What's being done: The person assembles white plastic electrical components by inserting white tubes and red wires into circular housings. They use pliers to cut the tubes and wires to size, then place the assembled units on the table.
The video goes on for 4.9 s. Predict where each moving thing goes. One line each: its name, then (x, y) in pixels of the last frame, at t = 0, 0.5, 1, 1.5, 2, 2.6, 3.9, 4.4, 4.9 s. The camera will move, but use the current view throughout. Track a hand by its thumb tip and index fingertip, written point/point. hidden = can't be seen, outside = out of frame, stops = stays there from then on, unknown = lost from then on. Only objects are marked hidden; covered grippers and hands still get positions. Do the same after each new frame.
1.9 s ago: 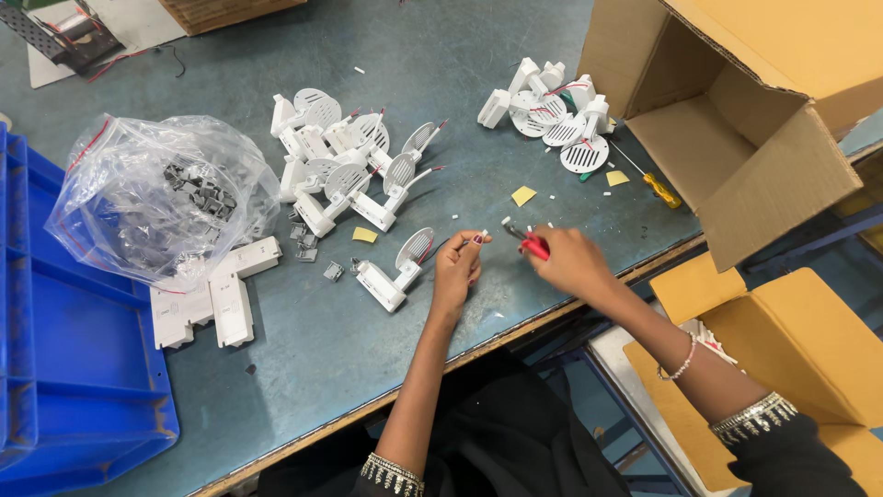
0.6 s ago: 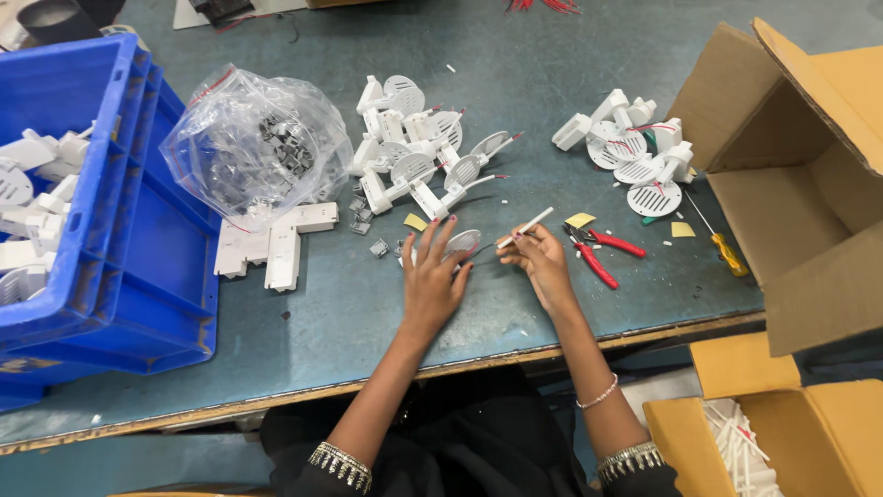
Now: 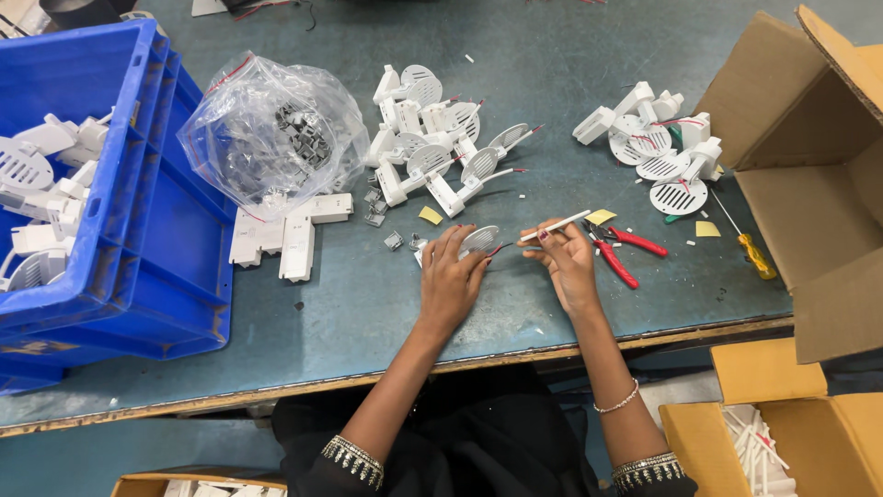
thin white tube: (555, 226) (549, 234) (544, 237) (538, 239) (534, 249) (528, 251) (510, 249) (496, 251) (494, 253)
left hand: (486, 264)/(484, 256) (487, 265)/(485, 255) (488, 268)/(487, 258) (487, 268)/(485, 257) (486, 268)/(483, 252) (485, 268)/(482, 260) (462, 252)/(458, 242) stops
right hand: (544, 234)/(541, 228) (535, 243)/(533, 233) (531, 241)/(528, 239) (527, 248)/(518, 242) (518, 254)/(510, 250) (510, 260)/(502, 254) (497, 253)/(490, 250) (488, 268)/(484, 250) (474, 261)/(477, 263)

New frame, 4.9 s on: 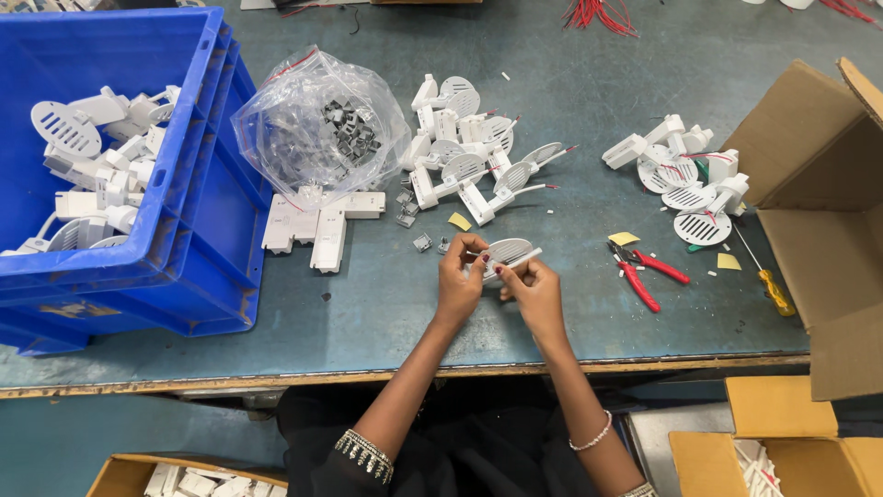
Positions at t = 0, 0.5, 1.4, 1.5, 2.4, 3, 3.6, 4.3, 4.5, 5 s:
right hand: (499, 268)/(501, 270) (508, 263)/(506, 270) (506, 264)/(504, 269) (506, 264)/(506, 270) (517, 259)/(511, 253) (513, 264)/(505, 257) (514, 268)/(509, 263) (500, 264)/(499, 277) (505, 268)/(505, 267) (508, 264)/(508, 272)

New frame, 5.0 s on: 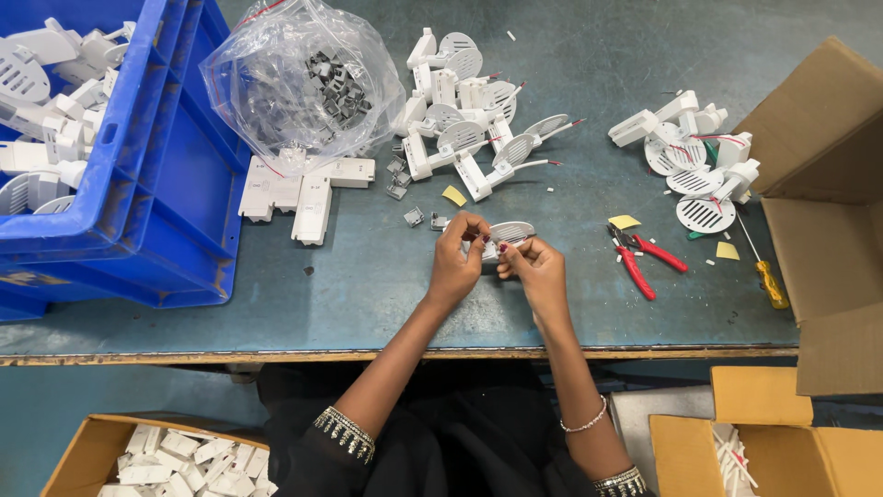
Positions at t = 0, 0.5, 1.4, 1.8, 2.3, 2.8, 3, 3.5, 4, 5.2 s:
white housing with round slotted plate: (498, 237) (499, 238) (501, 238) (501, 240) (501, 242) (503, 237) (508, 234) (501, 177) (499, 154) (470, 165)
thin white tube: (512, 246) (512, 246) (511, 250) (509, 253) (512, 253) (519, 251) (521, 250) (529, 167) (534, 150) (494, 169)
white housing with round slotted plate: (639, 127) (639, 127) (639, 127) (639, 127) (639, 127) (639, 127) (639, 127) (639, 127) (639, 127) (548, 211)
left hand: (482, 238)/(483, 231) (484, 238)/(485, 231) (484, 239)/(484, 231) (486, 238)/(485, 231) (487, 239)/(488, 233) (487, 243)/(492, 231) (495, 234)/(499, 225) (488, 179)/(498, 167) (482, 146)/(494, 122) (546, 186)/(553, 171)
right hand: (505, 244)/(504, 252) (503, 247)/(502, 259) (511, 248)/(507, 254) (521, 246)/(517, 247) (533, 250)/(529, 248) (543, 246)/(538, 245) (545, 246)/(538, 246) (533, 252)/(529, 248) (527, 258)/(524, 253) (561, 241)/(547, 229)

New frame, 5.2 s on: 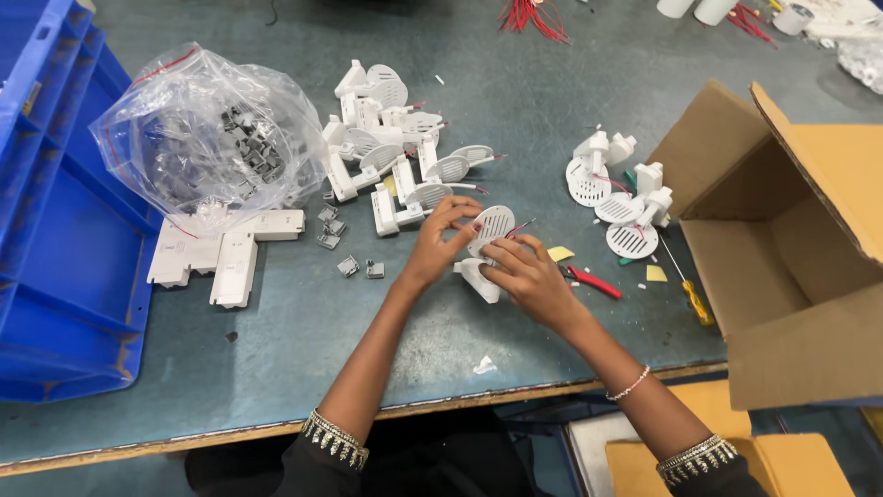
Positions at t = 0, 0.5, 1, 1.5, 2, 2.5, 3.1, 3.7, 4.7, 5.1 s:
white housing with round slotted plate: (483, 253) (472, 277) (488, 244) (490, 280) (477, 307) (463, 309) (459, 314) stops
thin white tube: hidden hidden hidden hidden hidden (674, 391) (549, 258) (552, 258) (540, 256) (541, 264)
left hand: (479, 228)/(485, 213) (484, 244)/(490, 243) (481, 226)/(487, 220) (496, 242)/(503, 243) (496, 274)/(506, 271) (481, 273)/(487, 272) (489, 283)/(496, 282) (492, 282)/(499, 282) (493, 283)/(494, 262) (493, 283)/(496, 263)
right hand: (498, 280)/(483, 269) (491, 287)/(473, 282) (680, 329)/(675, 319) (696, 466)/(694, 453) (695, 475)/(697, 461) (667, 413)/(658, 398) (529, 267)/(534, 259) (528, 267)/(534, 259) (519, 270)/(519, 264) (514, 274)/(511, 267)

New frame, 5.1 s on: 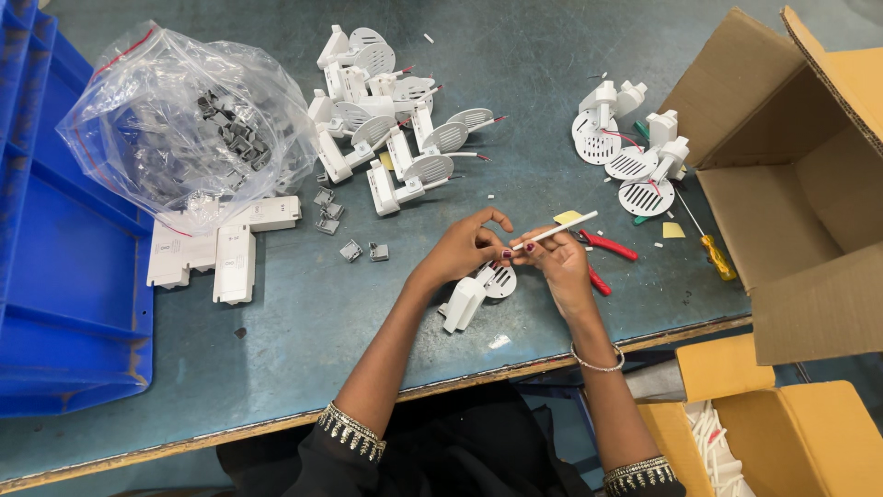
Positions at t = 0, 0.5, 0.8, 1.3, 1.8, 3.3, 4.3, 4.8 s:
white housing with round slotted plate: (479, 291) (479, 288) (483, 290) (505, 246) (518, 276) stops
thin white tube: (556, 229) (558, 228) (561, 224) (584, 200) (577, 247) (568, 259) (551, 272) (546, 274)
left hand: (507, 253)/(509, 232) (488, 290)/(498, 215) (482, 300)/(492, 230) (505, 275)/(521, 209) (517, 303)/(546, 254) (516, 303)/(541, 259) stops
right hand: (529, 243)/(525, 236) (525, 248)/(524, 240) (527, 247)/(528, 242) (537, 227)/(539, 219) (548, 268)/(549, 262) (539, 270)/(547, 277) (549, 286)/(539, 269) (529, 280)/(536, 277)

